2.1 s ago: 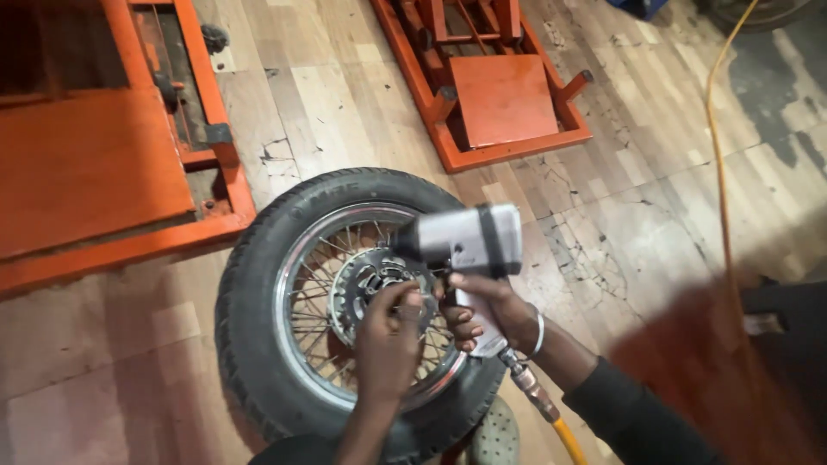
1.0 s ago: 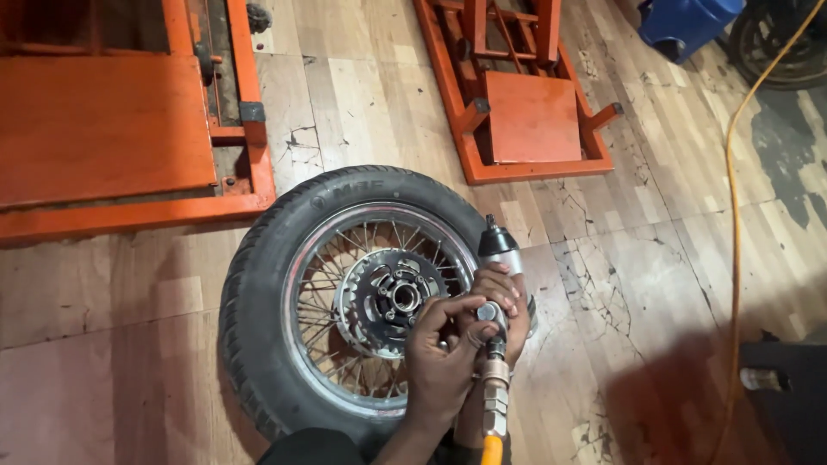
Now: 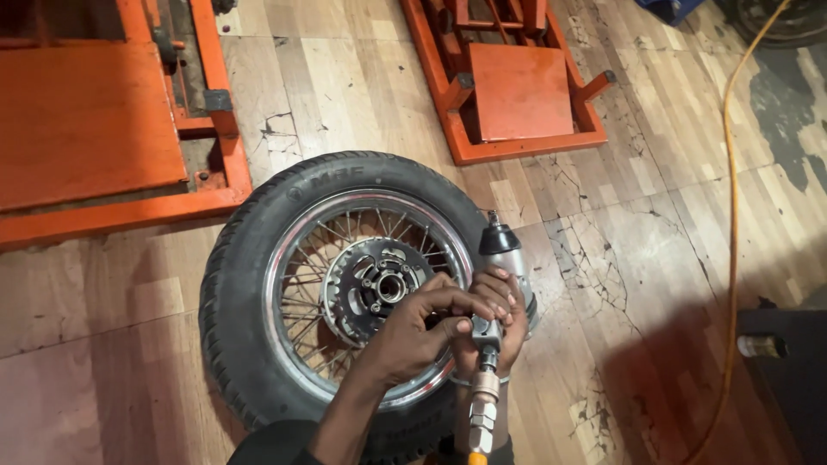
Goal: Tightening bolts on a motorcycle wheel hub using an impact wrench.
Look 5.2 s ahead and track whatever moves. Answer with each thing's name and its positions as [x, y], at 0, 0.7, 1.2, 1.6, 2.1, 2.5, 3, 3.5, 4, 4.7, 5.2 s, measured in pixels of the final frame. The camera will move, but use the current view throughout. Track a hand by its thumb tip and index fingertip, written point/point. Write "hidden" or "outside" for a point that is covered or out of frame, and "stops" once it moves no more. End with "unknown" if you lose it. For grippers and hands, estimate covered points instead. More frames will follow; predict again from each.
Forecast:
silver pneumatic impact wrench with air hose: [500, 278] [822, 193] [582, 314] [495, 358] [520, 279] [470, 259] [470, 273] [479, 288] [483, 269] [481, 277] [476, 290]
left hand: [475, 333]/[486, 320] [395, 266]/[407, 252] [409, 284]/[417, 280] [417, 292]/[429, 295] [438, 291]/[449, 274] [417, 290]/[422, 270] [430, 297]/[425, 271] [430, 298]/[424, 276] [431, 296]/[424, 272] [423, 294]/[419, 249] [423, 297]/[416, 249]
right hand: [517, 276]/[511, 278] [821, 241]/[776, 252] unknown

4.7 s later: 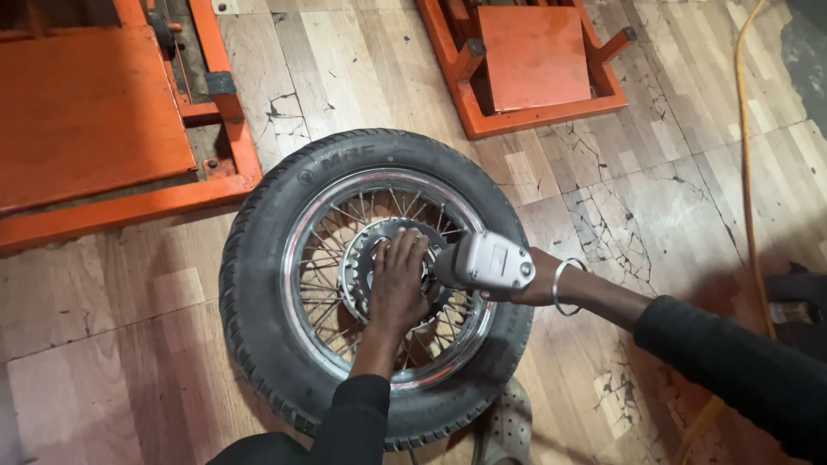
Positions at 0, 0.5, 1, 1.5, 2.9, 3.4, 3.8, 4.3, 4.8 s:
silver pneumatic impact wrench with air hose: [487, 264] [483, 276] [483, 223] [438, 207] [450, 209] [465, 222] [451, 229] [455, 218] [459, 217]
left hand: [429, 283]/[422, 238] [429, 286]/[419, 238] [418, 257]/[419, 236] [376, 243]/[386, 219] [398, 240]/[411, 225] [404, 248]/[419, 221] [379, 220]/[392, 202] [392, 230]/[401, 217] [394, 250]/[409, 225]
right hand: [485, 297]/[481, 280] [492, 297]/[488, 278] [470, 272]/[478, 262] [445, 252]/[443, 231] [462, 256]/[473, 244] [481, 257]/[469, 233] [467, 262]/[469, 241] [463, 262]/[461, 242] [465, 264]/[456, 235]

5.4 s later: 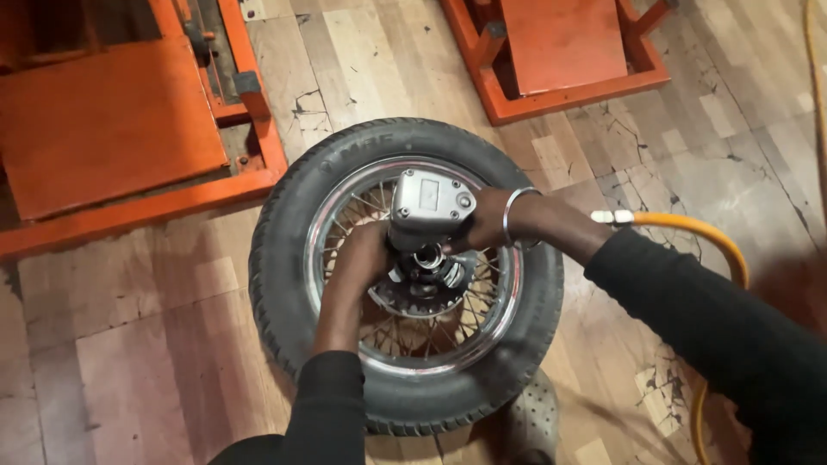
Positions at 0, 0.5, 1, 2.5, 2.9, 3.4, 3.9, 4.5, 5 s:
silver pneumatic impact wrench with air hose: [430, 209] [435, 219] [434, 244] [447, 261] [449, 274] [456, 272] [471, 261] [482, 269] [483, 304]
left hand: [387, 251]/[392, 237] [396, 266]/[401, 229] [383, 258]/[392, 235] [395, 287]/[412, 268] [395, 284]/[407, 260] [400, 292]/[411, 262] [420, 284]/[429, 270] [432, 298]/[434, 264] [426, 294]/[420, 257]
right hand: [447, 258]/[449, 237] [460, 265]/[459, 246] [449, 273]/[449, 251] [467, 303]/[463, 278] [468, 307]/[470, 282] [475, 303]/[472, 280] [488, 305]/[486, 277] [505, 301]/[501, 277] [511, 314]/[504, 291]

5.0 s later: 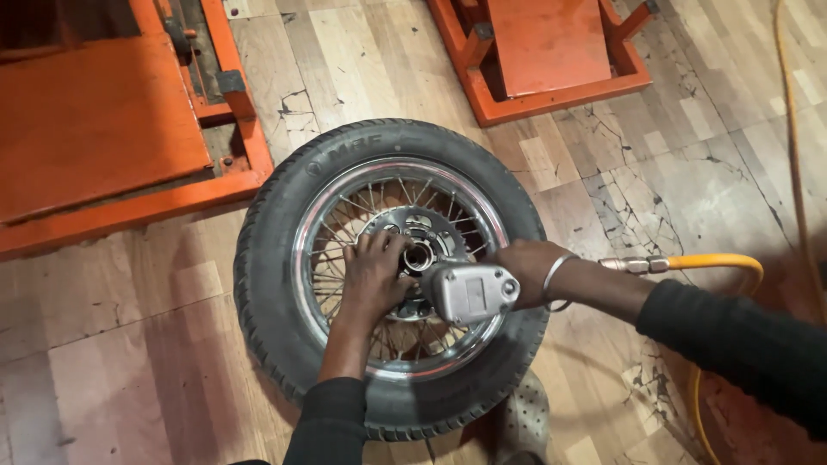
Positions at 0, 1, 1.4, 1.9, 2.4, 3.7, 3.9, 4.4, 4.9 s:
silver pneumatic impact wrench with air hose: [472, 292] [470, 281] [488, 270] [490, 264] [484, 274] [483, 237] [481, 234] [504, 257] [487, 235]
left hand: [414, 283]/[408, 245] [408, 288]/[426, 266] [425, 288]/[430, 271] [419, 286]/[429, 264] [433, 300]/[425, 261] [433, 273]/[443, 249] [438, 274]/[441, 250] [433, 268]/[438, 242] [441, 266]/[439, 240]
right hand: [500, 301]/[492, 279] [505, 290]/[493, 266] [503, 295]/[497, 271] [483, 302]/[480, 279] [504, 295]/[501, 276] [495, 280]/[490, 258] [499, 272]/[494, 254] [527, 275]/[525, 255] [502, 274]/[495, 250]

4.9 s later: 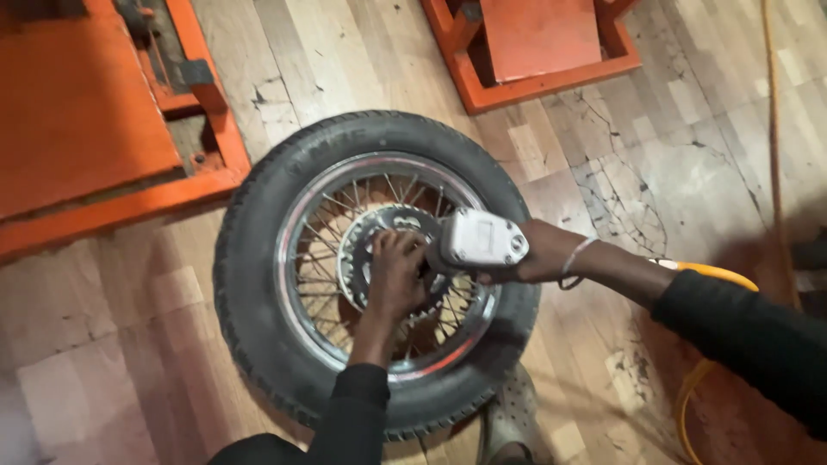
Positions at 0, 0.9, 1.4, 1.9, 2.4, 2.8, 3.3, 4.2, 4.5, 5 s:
silver pneumatic impact wrench with air hose: [479, 243] [475, 208] [463, 220] [487, 207] [495, 233] [478, 218] [434, 207] [460, 219] [446, 210] [429, 204]
left hand: [431, 273]/[430, 247] [424, 247]/[411, 225] [426, 255]/[416, 223] [424, 255]/[416, 223] [422, 252]/[415, 221] [420, 254]/[418, 224] [402, 245]/[383, 218] [400, 247]/[381, 221] [395, 242]/[382, 221] [388, 254]/[381, 225]
right hand: [494, 285]/[486, 258] [481, 248]/[476, 226] [506, 219]/[500, 212] [495, 234]/[491, 223] [511, 257]/[510, 244] [484, 254]/[480, 235] [448, 249]/[442, 222] [479, 236]/[469, 213] [471, 233]/[455, 209] [452, 257]/[443, 225]

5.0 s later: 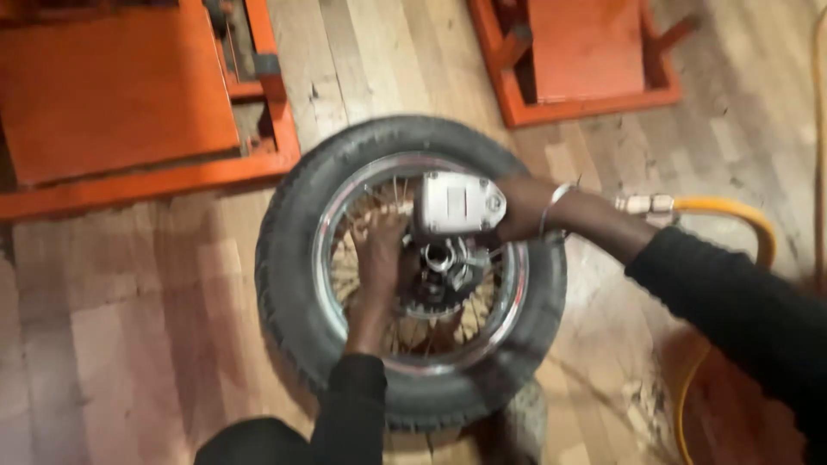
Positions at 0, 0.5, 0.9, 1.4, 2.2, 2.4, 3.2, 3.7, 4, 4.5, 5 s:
silver pneumatic impact wrench with air hose: [457, 205] [453, 230] [459, 225] [460, 253] [461, 260] [459, 256] [454, 243] [451, 256] [458, 271] stops
left hand: [414, 250]/[410, 223] [416, 255]/[410, 237] [412, 253]/[402, 241] [423, 263]/[407, 240] [414, 264]/[408, 241] [416, 266]/[406, 244] [417, 269]/[413, 251] [427, 282]/[412, 264] [430, 289]/[407, 264] [416, 284]/[413, 264] [422, 286]/[414, 273]
right hand: [474, 256]/[469, 227] [478, 255]/[468, 232] [480, 259]/[471, 235] [487, 242]/[465, 232] [489, 268]/[490, 248] [486, 267]/[477, 240] [481, 266]/[481, 241] [485, 278]/[477, 252] [489, 278]/[483, 251] [481, 276]/[488, 262] [481, 288]/[486, 268]

